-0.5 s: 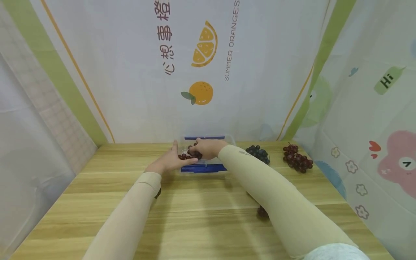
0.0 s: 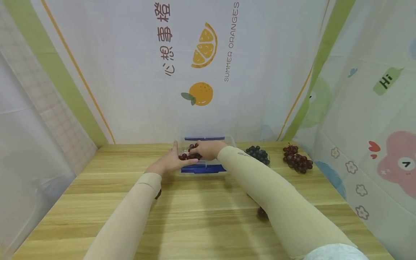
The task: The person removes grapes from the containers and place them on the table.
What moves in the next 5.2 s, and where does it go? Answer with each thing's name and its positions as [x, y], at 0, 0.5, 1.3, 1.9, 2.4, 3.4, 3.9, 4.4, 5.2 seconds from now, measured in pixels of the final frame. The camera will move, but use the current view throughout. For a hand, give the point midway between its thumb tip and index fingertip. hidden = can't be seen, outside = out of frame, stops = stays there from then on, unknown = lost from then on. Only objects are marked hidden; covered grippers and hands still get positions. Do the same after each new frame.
bunch of red grapes: [191, 154] [191, 155] [192, 153] [197, 147] [207, 138] [231, 128] [255, 135] [288, 151] [322, 188]
right hand: [191, 158] [192, 158] [191, 152] [194, 144] [206, 134] [232, 125] [258, 132] [292, 149] [326, 186]

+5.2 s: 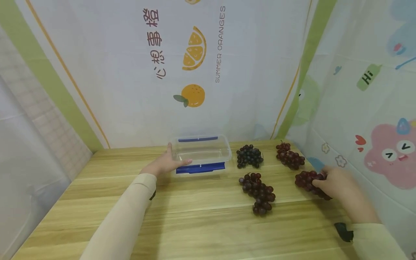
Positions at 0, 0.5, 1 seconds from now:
bunch of red grapes: [313, 183] [298, 188] [300, 190]
right hand: [316, 181] [298, 186] [289, 181]

